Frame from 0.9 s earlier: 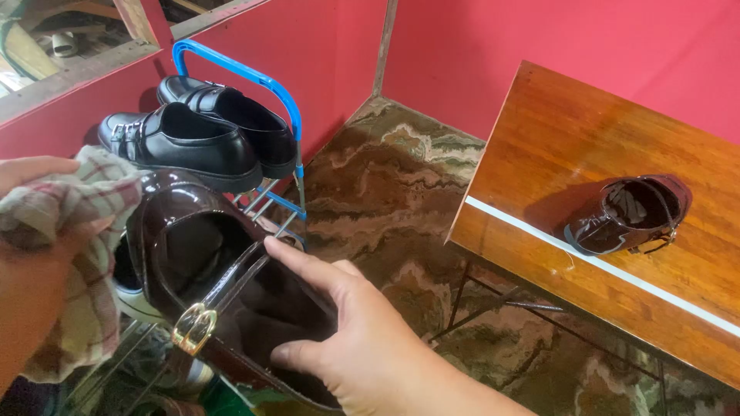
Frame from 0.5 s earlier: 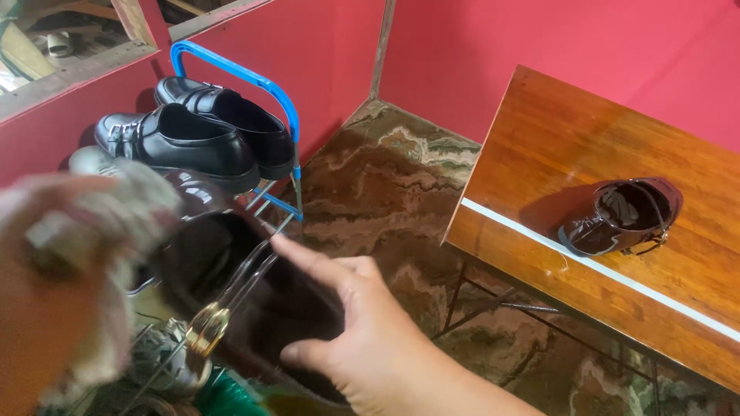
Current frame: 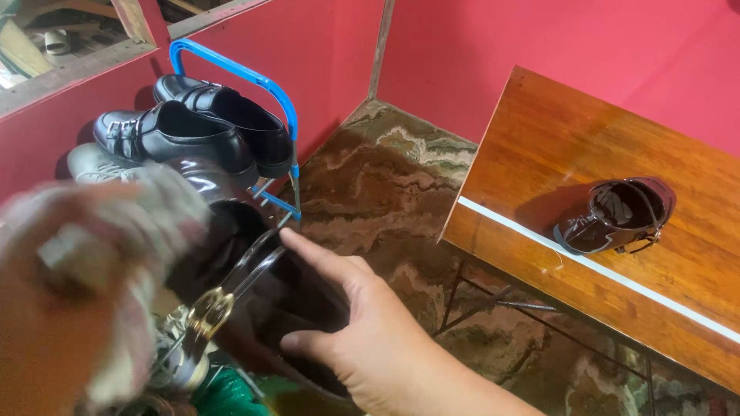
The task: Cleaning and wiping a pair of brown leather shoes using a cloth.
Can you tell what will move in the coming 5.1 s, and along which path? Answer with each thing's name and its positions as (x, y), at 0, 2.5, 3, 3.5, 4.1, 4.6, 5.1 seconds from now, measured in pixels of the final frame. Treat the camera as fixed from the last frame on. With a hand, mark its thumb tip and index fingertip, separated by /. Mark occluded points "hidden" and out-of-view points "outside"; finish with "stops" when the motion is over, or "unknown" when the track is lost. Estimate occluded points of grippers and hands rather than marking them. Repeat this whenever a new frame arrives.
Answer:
glossy brown leather shoe with gold buckle: (252, 289) (222, 282) (210, 288) (249, 306) (254, 296) (245, 282) (249, 278)
white and red plaid cloth: (121, 254) hidden hidden (153, 284) (125, 267) hidden hidden
right hand: (284, 351)/(280, 238) (295, 346)/(250, 238) (310, 343)/(242, 249) (318, 328)/(248, 250) (323, 319)/(316, 199) (330, 309)/(294, 252) (331, 308)/(290, 249)

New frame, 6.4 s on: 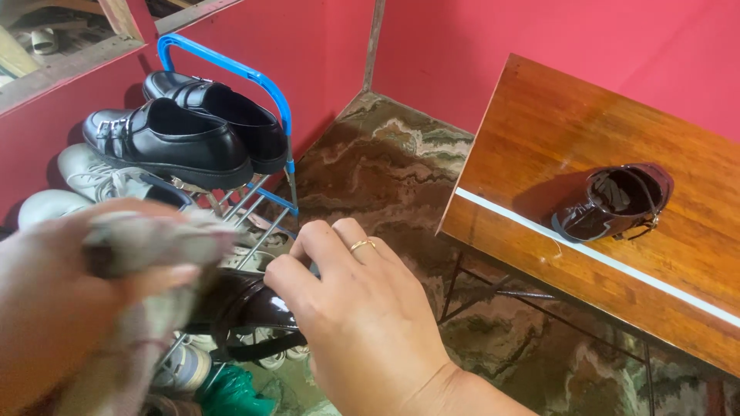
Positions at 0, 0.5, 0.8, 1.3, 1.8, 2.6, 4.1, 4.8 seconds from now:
glossy brown leather shoe with gold buckle: (249, 306) (248, 310) (253, 308) (251, 310) (261, 315) (289, 330) (256, 339) (263, 310)
white and red plaid cloth: (150, 277) (164, 273) (148, 266) (97, 281) (97, 299) (217, 297) (192, 284) (107, 270)
left hand: (177, 279)/(176, 239) (188, 274)/(192, 235) (136, 262)/(134, 232) (123, 252)/(116, 216) (120, 296)/(124, 239) (186, 293)/(216, 233) (217, 288)/(215, 249) (136, 261)/(121, 209)
right hand: (317, 311)/(282, 287) (313, 314)/(281, 294) (322, 315)/(282, 287) (321, 314)/(292, 277) (330, 316)/(307, 285) (320, 310)/(305, 284) (322, 331)/(278, 311) (328, 310)/(309, 283)

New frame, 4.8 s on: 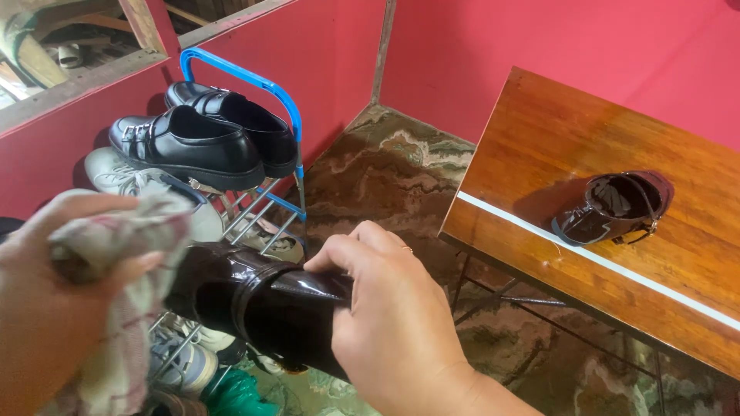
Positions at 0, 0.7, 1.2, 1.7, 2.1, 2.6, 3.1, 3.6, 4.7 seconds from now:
glossy brown leather shoe with gold buckle: (272, 303) (279, 301) (260, 290) (246, 297) (308, 304) (334, 301) (319, 314) (307, 274) (325, 273)
white and red plaid cloth: (127, 266) (126, 282) (91, 259) (122, 252) (145, 247) (250, 329) (223, 289) (324, 365) (224, 284)
left hand: (154, 259)/(141, 209) (148, 265)/(124, 222) (123, 234)/(113, 214) unknown
right hand: (334, 304)/(316, 278) (342, 293)/(332, 278) (332, 309)/(328, 292) (330, 298)/(298, 300) (324, 287)/(288, 325) (334, 304)/(304, 317) (346, 304)/(310, 314) (349, 278)/(307, 295) (404, 213)/(311, 241)

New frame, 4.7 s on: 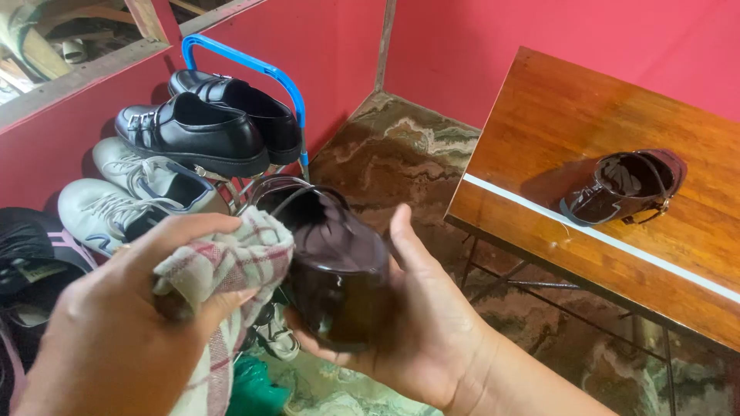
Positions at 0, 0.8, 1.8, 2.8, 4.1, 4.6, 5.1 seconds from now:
glossy brown leather shoe with gold buckle: (326, 266) (338, 255) (340, 243) (349, 274) (310, 256) (297, 251) (314, 232)
white and red plaid cloth: (225, 277) (231, 286) (346, 337) (286, 355) (342, 359) (350, 366) (301, 307)
left hand: (243, 291)/(230, 224) (239, 304)/(239, 239) (330, 357)/(351, 285) (278, 372)/(282, 306) (303, 376)/(329, 321) (274, 336)/(303, 285) (290, 343)/(318, 248)
right hand: (406, 205)/(312, 234) (372, 225)/(314, 239) (361, 233)/(299, 288) (372, 224)/(322, 245) (343, 242)/(300, 282) (352, 239)/(297, 276) (365, 226)/(317, 266)

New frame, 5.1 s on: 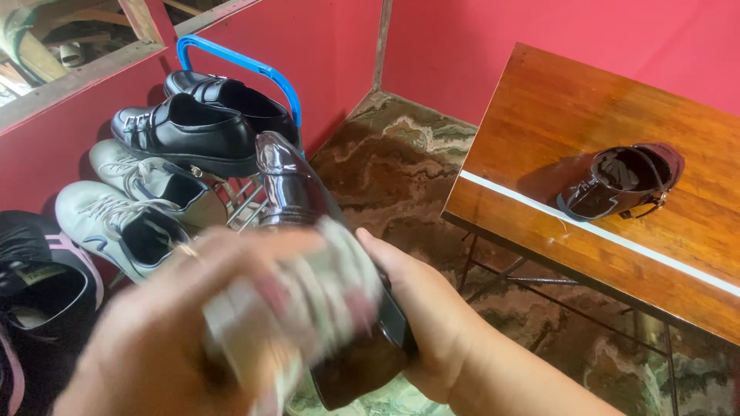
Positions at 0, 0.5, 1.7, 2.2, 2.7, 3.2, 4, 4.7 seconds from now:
glossy brown leather shoe with gold buckle: (310, 231) (283, 228) (287, 294) (284, 278) (282, 272) (277, 262) (314, 273) (292, 247)
white and red plaid cloth: (295, 306) (341, 350) (129, 219) (121, 178) (133, 170) (125, 160) (277, 203) (104, 136)
left hand: (285, 342)/(311, 246) (301, 349)/(333, 290) (156, 195)/(174, 151) (154, 153)/(159, 99) (163, 136)/(174, 83) (156, 126)/(162, 73) (214, 205)/(276, 137) (162, 139)/(184, 79)
right hand: (362, 224)/(314, 265) (344, 236)/(289, 276) (318, 262)/(293, 267) (301, 289)/(275, 281) (296, 300)/(282, 268) (297, 290)/(263, 269) (284, 311)/(283, 255) (286, 321)/(288, 264)

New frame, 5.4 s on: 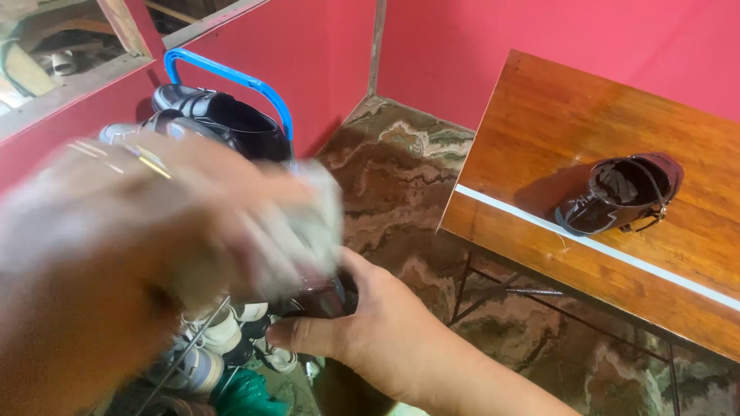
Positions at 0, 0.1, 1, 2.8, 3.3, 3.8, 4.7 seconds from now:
glossy brown leather shoe with gold buckle: (314, 298) (315, 300) (331, 303) (285, 254) (251, 258) (213, 273) (294, 287)
white and red plaid cloth: (277, 237) (283, 248) (285, 273) (116, 157) (70, 138) (49, 130) (238, 226)
left hand: (113, 153)/(127, 101) (116, 154)/(131, 102) (226, 297)/(288, 264) (99, 143)/(131, 63) unknown
right hand: (275, 340)/(271, 271) (276, 340)/(275, 266) (271, 342)/(282, 272) (285, 333)/(279, 284) (252, 362)/(252, 292) (278, 358)/(268, 273) (271, 316)/(280, 286)

